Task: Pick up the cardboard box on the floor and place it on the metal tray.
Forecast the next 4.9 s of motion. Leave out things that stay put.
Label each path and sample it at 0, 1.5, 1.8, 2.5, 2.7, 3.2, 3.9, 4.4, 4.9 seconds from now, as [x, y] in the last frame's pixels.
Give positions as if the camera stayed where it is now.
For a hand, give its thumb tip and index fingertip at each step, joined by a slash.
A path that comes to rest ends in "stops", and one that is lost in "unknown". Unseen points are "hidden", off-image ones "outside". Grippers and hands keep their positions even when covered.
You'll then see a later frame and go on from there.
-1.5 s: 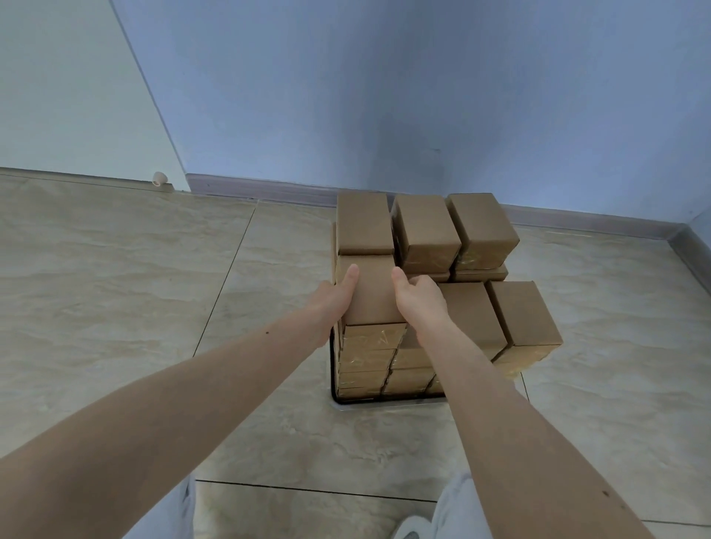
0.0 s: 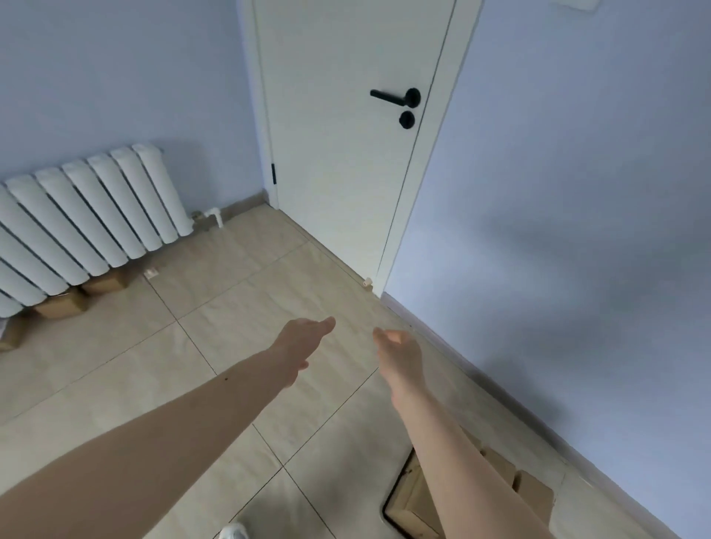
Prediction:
plain brown cardboard box: [62, 304] [62, 304] [62, 304] [62, 304] [52, 312] [60, 315] [64, 321] [69, 320] [61, 306]
left hand: [335, 318]/[327, 325] outside outside [16, 301]/[4, 315] [32, 305]/[15, 318] [44, 312]/[29, 321] [54, 311]/[32, 313] [46, 312]/[51, 317] [36, 294]/[36, 300]
right hand: [376, 326]/[377, 334] outside outside [41, 289]/[58, 299] [54, 295]/[73, 296] [63, 300]/[80, 294] [52, 306]/[77, 309] [68, 307]/[76, 313] [58, 285]/[56, 299]

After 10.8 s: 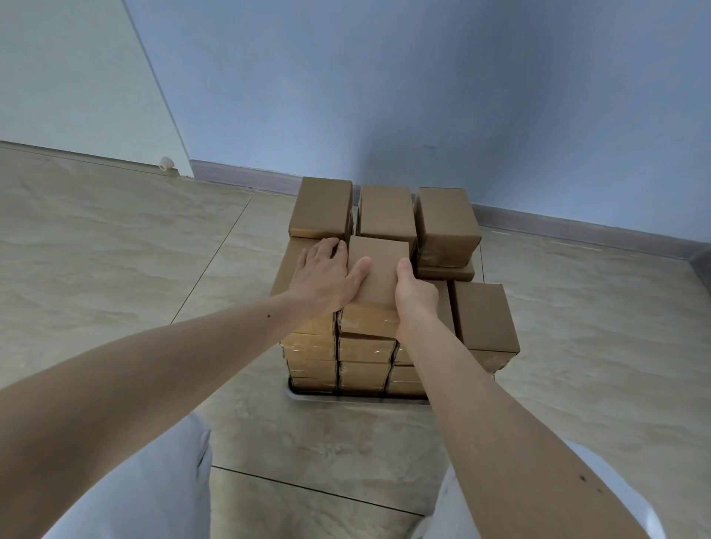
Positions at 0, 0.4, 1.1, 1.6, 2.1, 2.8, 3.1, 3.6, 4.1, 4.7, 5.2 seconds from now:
left hand: [364, 257]/[341, 241] [362, 265]/[347, 240] [362, 264]/[345, 238] [348, 234]/[327, 217] outside/[189, 20] unknown
right hand: [405, 260]/[398, 281] [401, 263]/[392, 283] [407, 256]/[407, 273] [401, 236]/[415, 246] outside/[332, 5] unknown

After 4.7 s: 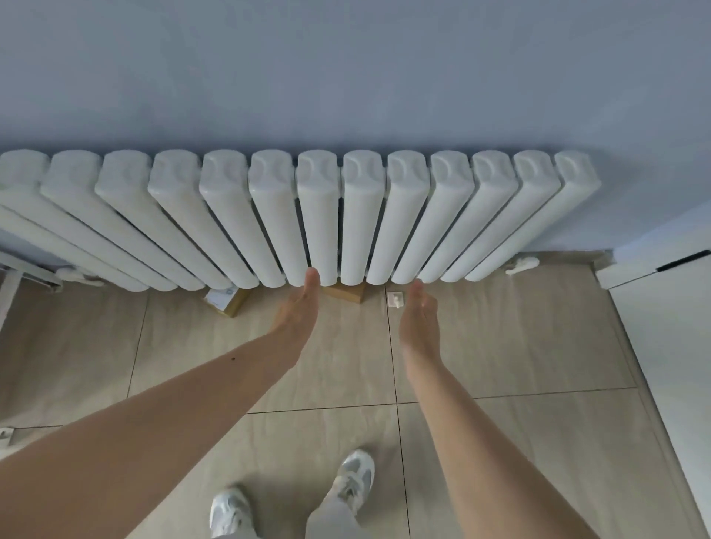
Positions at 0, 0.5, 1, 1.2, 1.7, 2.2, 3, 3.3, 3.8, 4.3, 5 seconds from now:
plain brown cardboard box: [345, 292] [345, 292] [343, 287] [341, 291] [338, 299] [339, 301] [371, 298] [440, 274] [710, 315] hidden hidden
left hand: [310, 266]/[306, 277] [335, 280]/[318, 280] [345, 284]/[323, 275] [342, 286]/[318, 279] [339, 291]/[313, 287] [331, 288]/[323, 288] [359, 265]/[358, 269] [434, 212]/[431, 229] outside unknown
right hand: [423, 278]/[417, 286] [374, 280]/[369, 286] [363, 281]/[368, 281] [361, 284]/[368, 286] [354, 287]/[357, 291] [347, 290]/[347, 294] [401, 275]/[387, 286] [491, 247]/[468, 258] outside unknown

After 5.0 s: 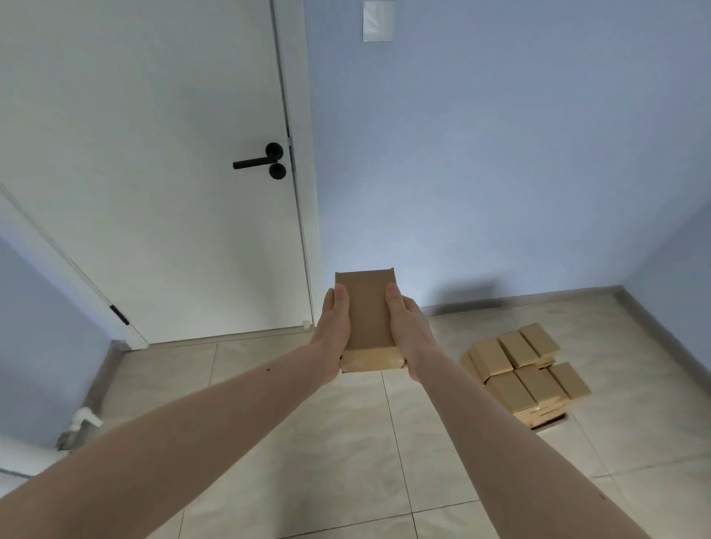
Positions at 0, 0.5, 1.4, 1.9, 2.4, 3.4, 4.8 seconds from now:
plain brown cardboard box: [368, 319] [495, 251] [704, 263] outside [659, 304] [580, 388] [567, 386]
left hand: [337, 282]/[353, 290] [473, 220]/[479, 235] [669, 239]/[660, 247] [687, 230]/[670, 238] [644, 294]/[617, 297] [572, 375]/[554, 363] [559, 387]/[542, 370]
right hand: [391, 283]/[382, 298] [520, 233]/[505, 247] outside/[696, 257] outside/[700, 253] [663, 297]/[650, 304] [584, 376]/[578, 381] [571, 375]/[566, 375]

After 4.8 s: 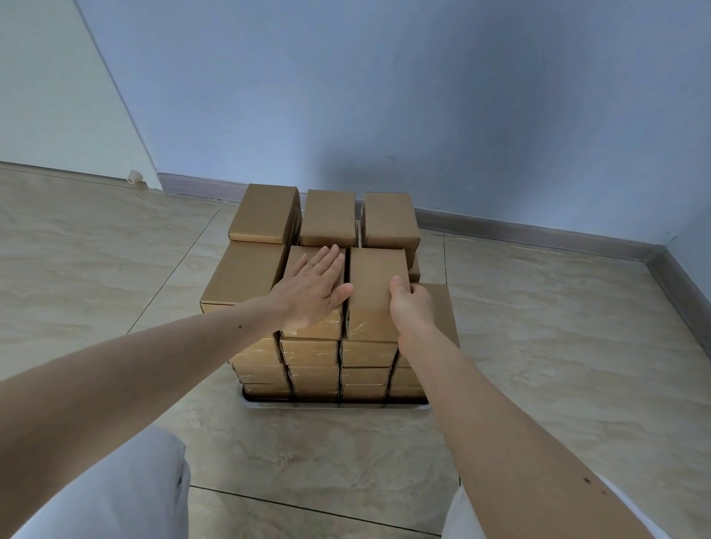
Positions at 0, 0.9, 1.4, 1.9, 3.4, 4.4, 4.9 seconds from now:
left hand: [350, 285]/[341, 251] [356, 283]/[343, 248] [360, 248]/[352, 223] [309, 90]/[288, 92] unknown
right hand: [399, 277]/[405, 285] [400, 273]/[416, 283] [403, 253]/[426, 243] [362, 87]/[387, 89] unknown

